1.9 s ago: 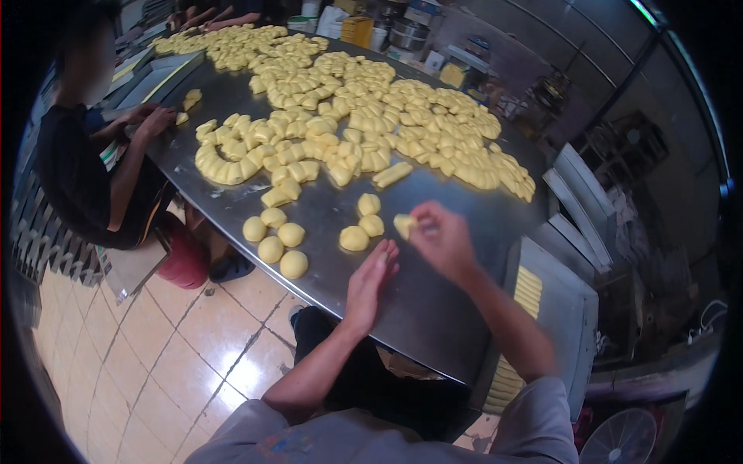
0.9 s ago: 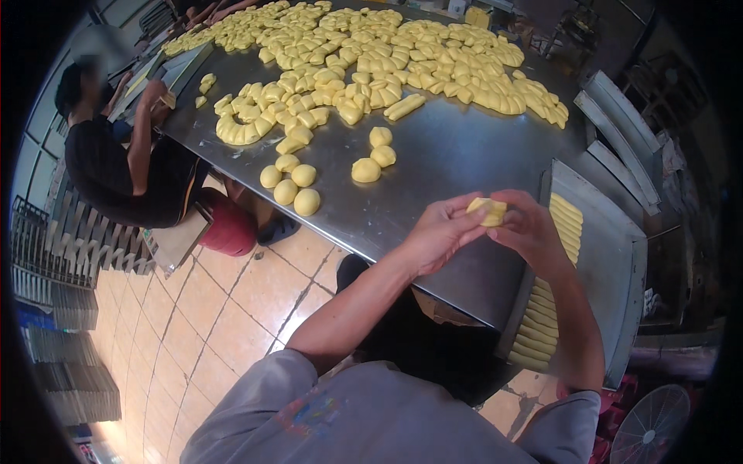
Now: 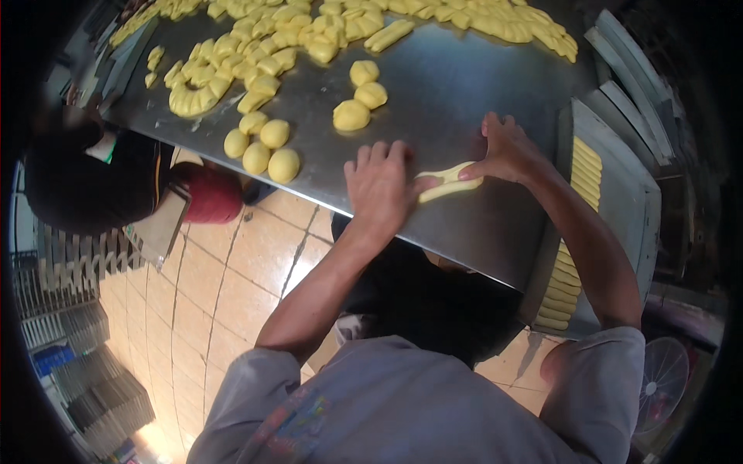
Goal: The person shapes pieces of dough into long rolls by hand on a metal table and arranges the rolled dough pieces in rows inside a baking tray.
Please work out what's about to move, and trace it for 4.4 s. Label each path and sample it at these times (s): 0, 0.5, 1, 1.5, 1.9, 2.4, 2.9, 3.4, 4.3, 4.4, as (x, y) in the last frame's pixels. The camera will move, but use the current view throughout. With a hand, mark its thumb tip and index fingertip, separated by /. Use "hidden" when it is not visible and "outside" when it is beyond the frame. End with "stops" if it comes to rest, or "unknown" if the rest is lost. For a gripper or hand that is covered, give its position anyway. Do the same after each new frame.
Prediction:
yellow dough piece: (449, 182) (441, 181) (436, 185) (439, 178) (436, 176) (442, 174) (430, 163) (436, 161) (433, 128) (433, 128)
left hand: (435, 184)/(411, 157) (429, 179)/(405, 156) (425, 187)/(389, 158) (411, 169)/(380, 158) (416, 177)/(381, 157) (439, 175)/(400, 155) (413, 162)/(384, 150) (410, 179)/(403, 163) (391, 155)/(386, 151) (391, 154)/(386, 153)
right hand: (474, 170)/(488, 132) (459, 172)/(463, 163) (440, 185)/(455, 118) (471, 162)/(483, 112) (455, 165)/(479, 115) (451, 175)/(463, 124) (439, 144)/(458, 116) (459, 157)/(455, 150) (415, 29)/(414, 22) (413, 28)/(413, 23)

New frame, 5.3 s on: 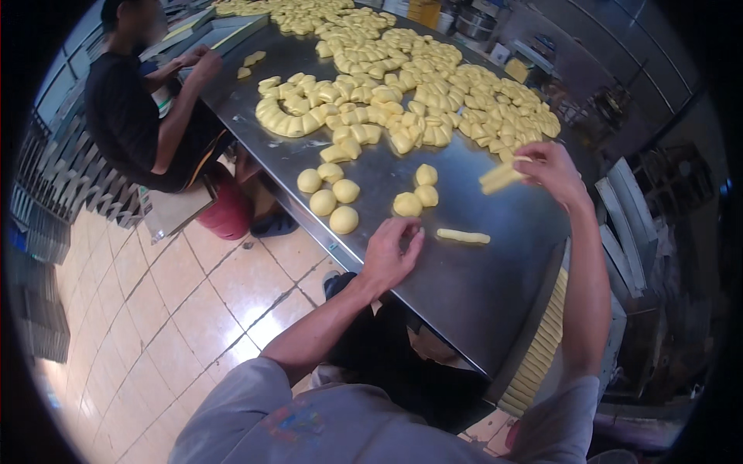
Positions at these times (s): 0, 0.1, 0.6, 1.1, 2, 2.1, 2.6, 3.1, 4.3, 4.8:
yellow dough piece: (463, 237) (463, 237) (463, 237) (463, 237) (463, 237) (463, 237) (466, 239) (469, 240) (608, 255) (571, 266)
pair of yellow dough rolls: (503, 175) (517, 188) (524, 223) (504, 221) (460, 220) (459, 221) (459, 223) (464, 229) (589, 227) (564, 250)
left hand: (419, 236)/(414, 224) (397, 229)/(397, 209) (362, 225)/(355, 210) (456, 221)/(444, 202) (442, 214)/(440, 205) (439, 212)/(437, 205) (453, 238)/(454, 204) (453, 251)/(454, 219) (565, 227)/(561, 215) (556, 245)/(561, 236)
right hand: (517, 164)/(516, 159) (526, 179)/(524, 172) (531, 214)/(530, 205) (516, 210)/(513, 200) (479, 220)/(474, 214) (477, 220)/(473, 214) (467, 247)/(463, 215) (464, 248)/(463, 224) (619, 231)/(612, 220) (570, 263)/(576, 251)

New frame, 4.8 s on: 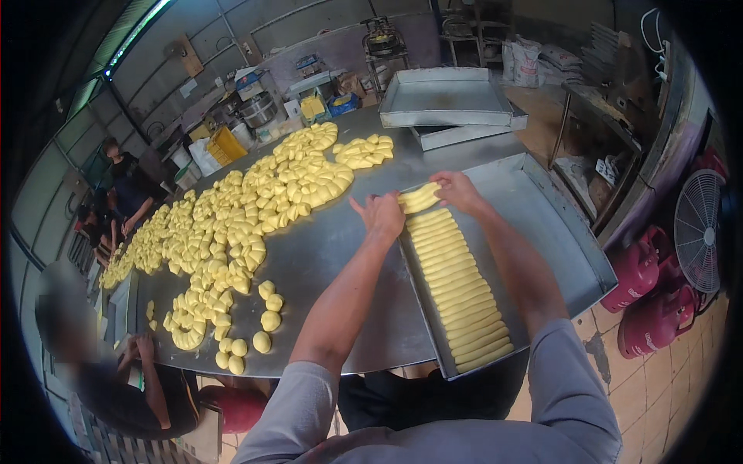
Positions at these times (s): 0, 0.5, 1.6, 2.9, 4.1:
pair of yellow dough rolls: (418, 195) (425, 199) hidden (434, 202) hidden
metal baking tray with dough rolls: (502, 258) (502, 258) (502, 258) (506, 257) (447, 251)
left hand: (401, 205)/(399, 194) (403, 214)/(402, 207) (355, 312)/(350, 302) (358, 311)/(355, 302) (308, 318)/(304, 310)
right hand: (436, 194)/(430, 180) (441, 199)/(435, 190) (422, 215)/(414, 210) (449, 177)/(451, 177) (404, 325)/(381, 318)

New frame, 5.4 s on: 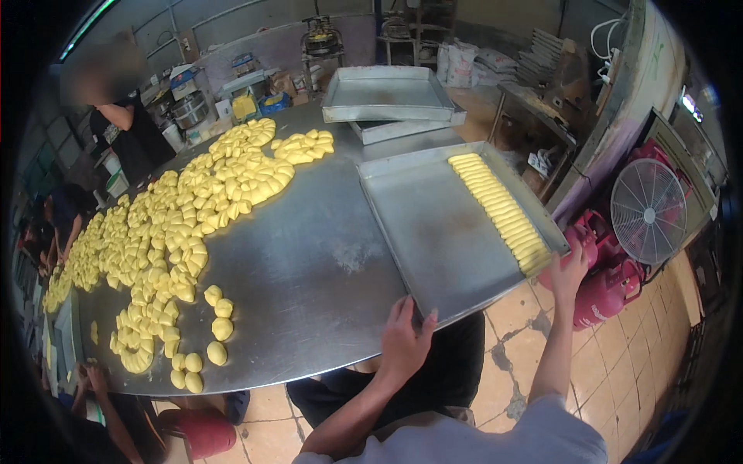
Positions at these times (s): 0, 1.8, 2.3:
metal baking tray with dough rolls: (461, 229) (427, 264) (427, 264)
left hand: (431, 313)/(414, 297) (167, 377)/(176, 362) (174, 370)/(186, 353)
right hand: (556, 253)/(575, 239) (415, 303)/(413, 288) (357, 301)/(357, 288)

